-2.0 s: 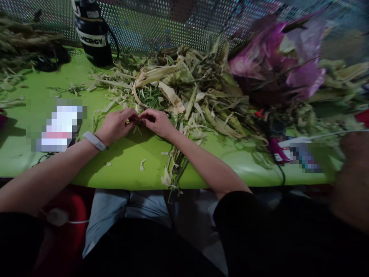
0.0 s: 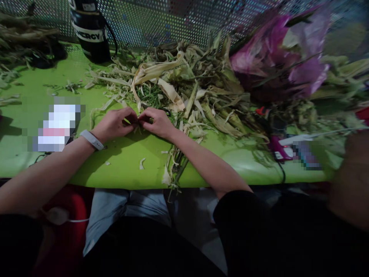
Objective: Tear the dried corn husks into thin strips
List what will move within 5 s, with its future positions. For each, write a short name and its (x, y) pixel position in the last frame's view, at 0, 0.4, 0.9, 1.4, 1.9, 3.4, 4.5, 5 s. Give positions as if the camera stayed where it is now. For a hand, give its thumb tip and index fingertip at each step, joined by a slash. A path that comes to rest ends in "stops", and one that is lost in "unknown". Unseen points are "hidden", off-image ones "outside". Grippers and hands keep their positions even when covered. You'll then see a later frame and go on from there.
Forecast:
left hand: (135, 126)/(137, 122) (132, 124)/(135, 123) (129, 124)/(133, 124) (130, 124)/(132, 124) (131, 123)/(133, 123) (138, 117)/(131, 121) (137, 128)/(138, 126) (136, 125)/(131, 130)
right hand: (142, 122)/(139, 122) (142, 124)/(138, 121) (141, 124)/(134, 122) (142, 123)/(136, 120) (142, 123)/(138, 122) (153, 131)/(153, 130) (153, 124)/(154, 126) (144, 112)/(151, 115)

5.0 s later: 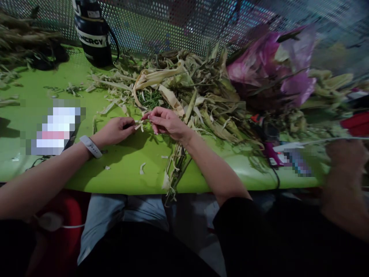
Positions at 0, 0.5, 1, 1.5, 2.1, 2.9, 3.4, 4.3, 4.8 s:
left hand: (137, 129)/(132, 134) (143, 127)/(129, 136) (137, 124)/(126, 129) (138, 126)/(125, 132) (135, 126)/(137, 125) (141, 126)/(137, 127) stops
right hand: (146, 117)/(152, 120) (147, 110)/(153, 116) (145, 119)/(152, 121) (143, 124)/(150, 126) (143, 118)/(148, 122) (140, 118)/(145, 122) (137, 121)/(142, 124) (143, 127)/(139, 123) (144, 127)/(141, 121)

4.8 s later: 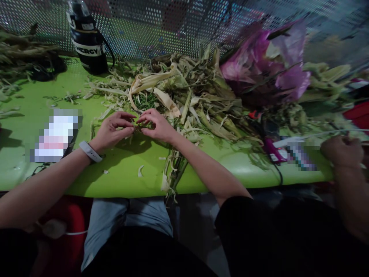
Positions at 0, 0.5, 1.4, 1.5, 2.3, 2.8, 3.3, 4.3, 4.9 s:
small bundle of corn husk strips: (135, 125) (135, 127) (132, 126) (132, 124) (137, 126) (138, 133) (138, 132) (138, 121) (138, 126)
left hand: (136, 130)/(136, 131) (135, 130)/(136, 130) (129, 125)/(128, 127) (127, 122)/(126, 125) (130, 128)/(129, 129) (137, 129)/(131, 133) (136, 131)/(141, 114) (130, 128)/(130, 104) (136, 126)/(135, 127)
right hand: (141, 130)/(138, 125) (134, 133)/(134, 128) (164, 130)/(161, 128) (169, 130)/(169, 131) (145, 131)/(148, 127) (144, 137)/(158, 136) (144, 136)/(160, 135) (144, 119)/(148, 125) (141, 120)/(147, 126)

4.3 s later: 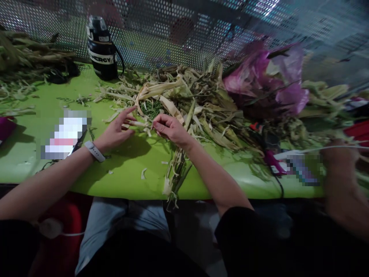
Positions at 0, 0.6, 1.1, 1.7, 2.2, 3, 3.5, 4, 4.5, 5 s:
small bundle of corn husk strips: (145, 125) (145, 130) (142, 134) (143, 125) (143, 128) (142, 129) (141, 130) (145, 127) (144, 125) (135, 121)
left hand: (137, 131)/(138, 109) (144, 129)/(141, 130) (142, 131)/(141, 125) (141, 129)/(140, 119) (142, 132)/(143, 126) (142, 132)/(139, 136) (141, 131)/(137, 137) (142, 128)/(140, 119) (143, 127)/(142, 128) (134, 119)/(135, 117)
right hand: (152, 124)/(154, 129) (149, 125)/(153, 130) (160, 115)/(165, 116) (148, 124)/(150, 127) (147, 127)/(149, 131) (144, 132)/(144, 135) (145, 131)/(143, 134) (150, 124)/(149, 129) (149, 123)/(148, 127) (177, 111)/(177, 115)

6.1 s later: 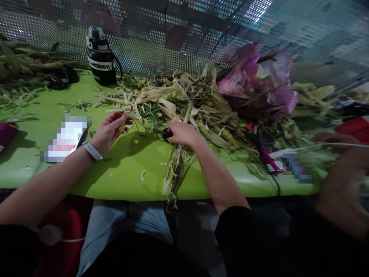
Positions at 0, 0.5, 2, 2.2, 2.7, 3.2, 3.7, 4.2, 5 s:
small bundle of corn husk strips: (130, 116) (129, 117) (130, 116) (136, 120) (141, 128) (141, 127) (141, 127) (141, 127) (140, 131)
black-handled scissors: (164, 133) (175, 130) (180, 122) (168, 128) (161, 132) (160, 133) (159, 132) (159, 131) (165, 133)
left hand: (128, 117)/(125, 114) (127, 116)/(125, 116) (127, 115)/(124, 114) (134, 123)/(133, 121) (139, 131)/(139, 131) (139, 131)/(139, 131) (138, 131)/(139, 131) (138, 131)/(139, 130) (140, 135)/(136, 140)
right hand: (170, 139)/(169, 134) (182, 136)/(177, 130) (174, 130)/(175, 128) (161, 135)/(165, 133) (154, 139)/(160, 138) (153, 140)/(158, 139) (153, 140)/(159, 139) (152, 137)/(162, 139) (160, 141)/(167, 142)

